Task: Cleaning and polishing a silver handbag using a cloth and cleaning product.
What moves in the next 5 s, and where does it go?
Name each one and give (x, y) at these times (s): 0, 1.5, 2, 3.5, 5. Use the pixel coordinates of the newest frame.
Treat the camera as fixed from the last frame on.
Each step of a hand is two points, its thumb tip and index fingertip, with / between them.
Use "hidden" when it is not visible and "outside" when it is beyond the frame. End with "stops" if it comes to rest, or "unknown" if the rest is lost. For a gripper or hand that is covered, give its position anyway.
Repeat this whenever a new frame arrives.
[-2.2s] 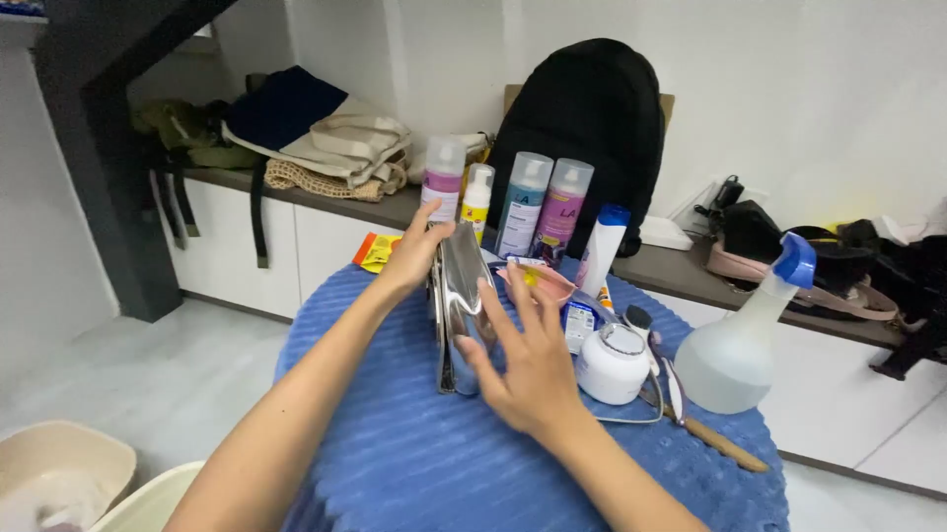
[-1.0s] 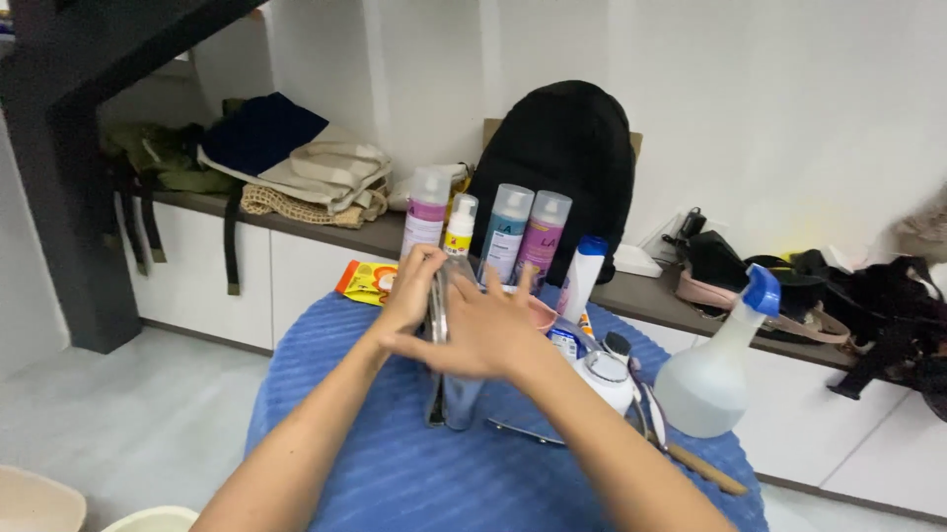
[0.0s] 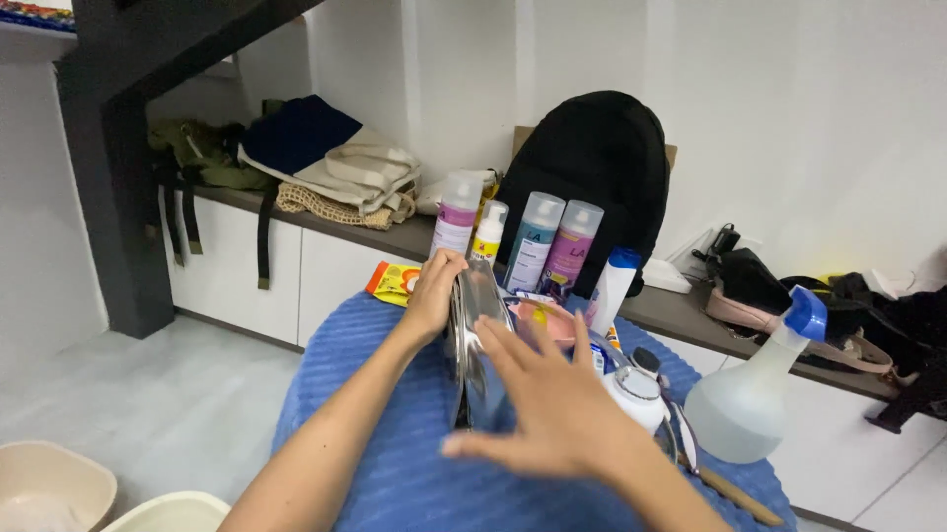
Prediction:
right hand: (436, 450)/(481, 331) (509, 400)/(506, 372) (509, 346)/(498, 296) (467, 449)/(490, 342) (627, 351)/(645, 383)

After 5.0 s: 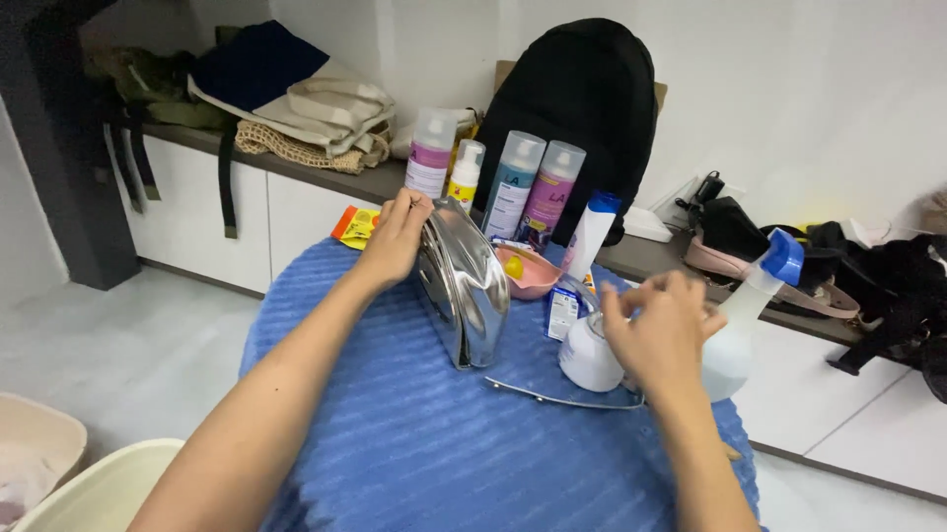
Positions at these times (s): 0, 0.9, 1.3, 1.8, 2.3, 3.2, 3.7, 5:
right hand: (603, 293)/(619, 325) (574, 307)/(613, 366) (594, 293)/(616, 365) (582, 286)/(585, 275) (535, 315)/(536, 312) (472, 313)/(524, 235) (476, 344)/(527, 256) (455, 353)/(486, 265)

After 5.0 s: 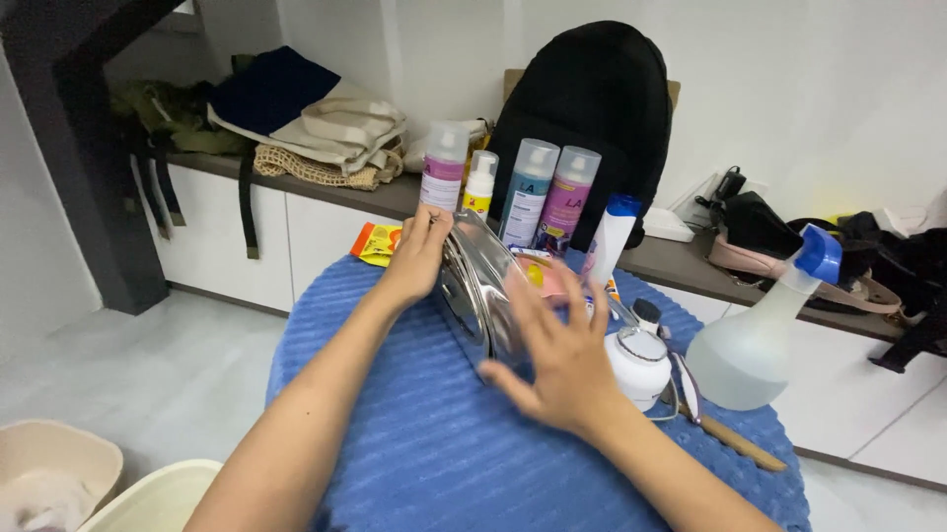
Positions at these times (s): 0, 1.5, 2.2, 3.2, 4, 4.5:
silver handbag: (481, 293) (491, 293) (494, 291) (493, 290) (489, 290) (498, 284)
left hand: (445, 214)/(452, 213) (446, 218)/(449, 225) (458, 219)/(454, 220) (461, 219)/(455, 218) (455, 219)/(453, 219) (465, 217)/(455, 219)
right hand: (478, 369)/(506, 278) (481, 401)/(487, 321) (484, 355)/(500, 278) (515, 328)/(524, 265) (492, 369)/(504, 289) (510, 370)/(547, 298)

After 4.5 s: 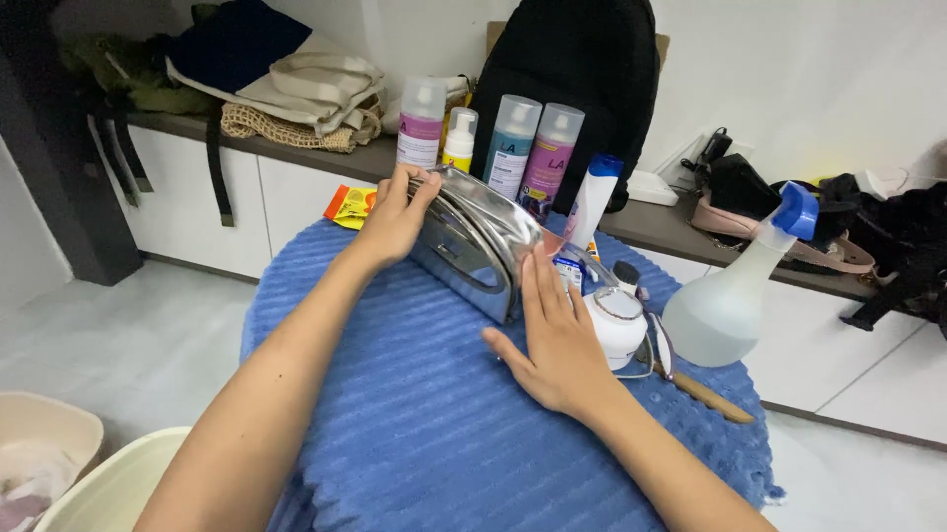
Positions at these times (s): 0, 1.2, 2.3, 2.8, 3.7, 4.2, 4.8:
silver handbag: (473, 245) (486, 248) (428, 223) (435, 231) (442, 238) (441, 242) (463, 277)
left hand: (438, 176)/(429, 179) (491, 206)/(487, 151) (372, 107)/(419, 163) (397, 120)/(426, 169) (419, 127)/(437, 174) (427, 125)/(440, 182) (493, 161)/(467, 212)
right hand: (484, 331)/(523, 259) (489, 308)/(524, 276) (578, 302)/(616, 334) (613, 255)/(627, 261) (540, 224)/(457, 235) (467, 288)/(489, 178) (471, 369)/(478, 198)

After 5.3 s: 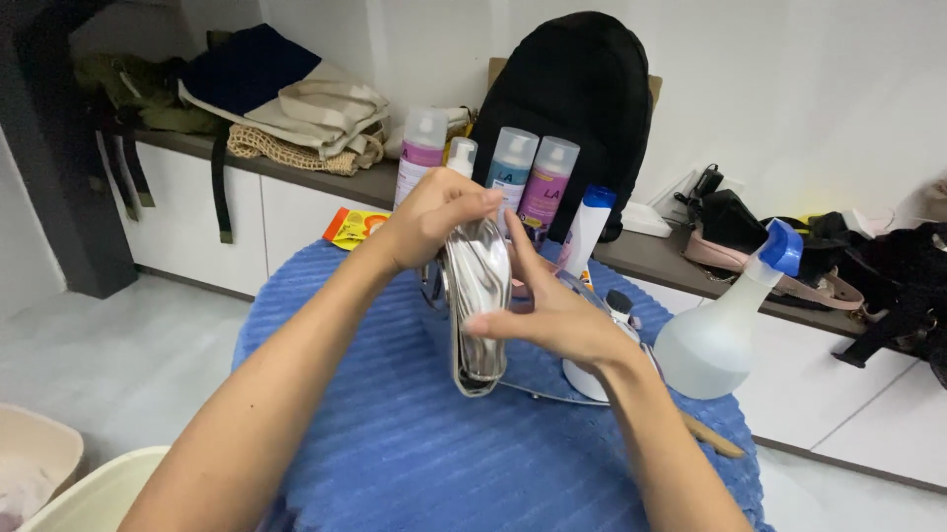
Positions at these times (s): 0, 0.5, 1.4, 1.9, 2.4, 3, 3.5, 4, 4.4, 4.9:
silver handbag: (472, 303) (470, 298) (450, 269) (441, 269) (461, 304) (445, 299) (455, 289) (472, 311) (486, 332) (473, 301)
left hand: (501, 197)/(468, 237) (504, 191)/(465, 233) (462, 173)/(453, 209) (444, 175)/(447, 209) (472, 171)/(483, 228) (457, 161)/(452, 228) (462, 156)/(454, 224) (497, 197)/(475, 243) (510, 222)/(506, 249) (469, 159)/(471, 242)
right hand: (466, 327)/(510, 202) (447, 324)/(521, 205) (463, 352)/(506, 221) (478, 260)/(521, 211) (532, 314)/(449, 242) (481, 305)/(429, 296) (484, 281)/(497, 195) (466, 264)/(522, 206) (481, 254)/(535, 198) (471, 274)/(506, 221)

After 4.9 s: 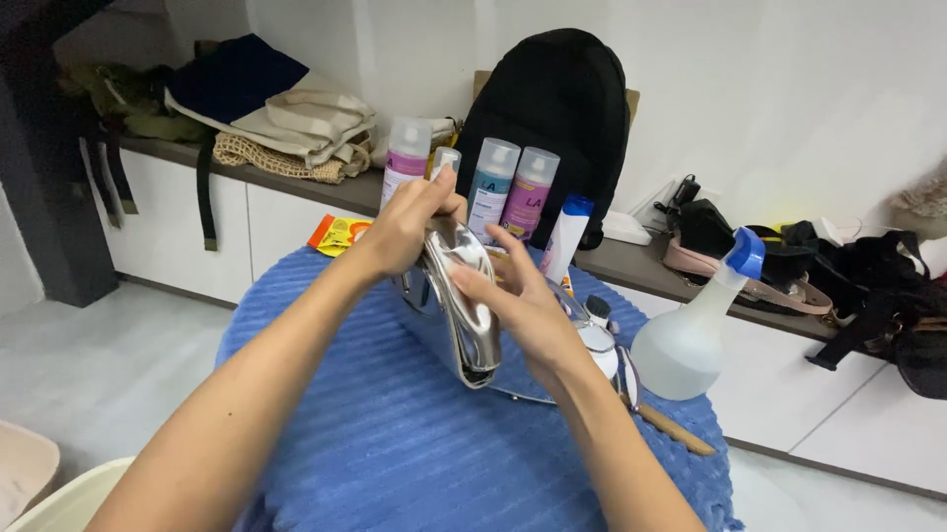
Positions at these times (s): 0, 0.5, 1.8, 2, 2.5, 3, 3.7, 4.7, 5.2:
silver handbag: (454, 303) (439, 293) (440, 295) (441, 298) (450, 300) (425, 310) (431, 325) (440, 325) (361, 326)
left hand: (450, 169)/(453, 248) (437, 162)/(441, 235) (446, 167)/(437, 242) (449, 166)/(433, 237) (467, 176)/(445, 243) (458, 184)/(438, 253) (481, 211)/(457, 273) (484, 211)/(462, 273) (406, 173)/(439, 210)
right hand: (450, 276)/(486, 227) (454, 296)/(491, 229) (424, 361)/(464, 234) (424, 323)/(487, 221) (417, 368)/(455, 257) (437, 363)/(475, 236) (447, 292)/(498, 222) (482, 283)/(488, 199) (480, 273)/(485, 259)

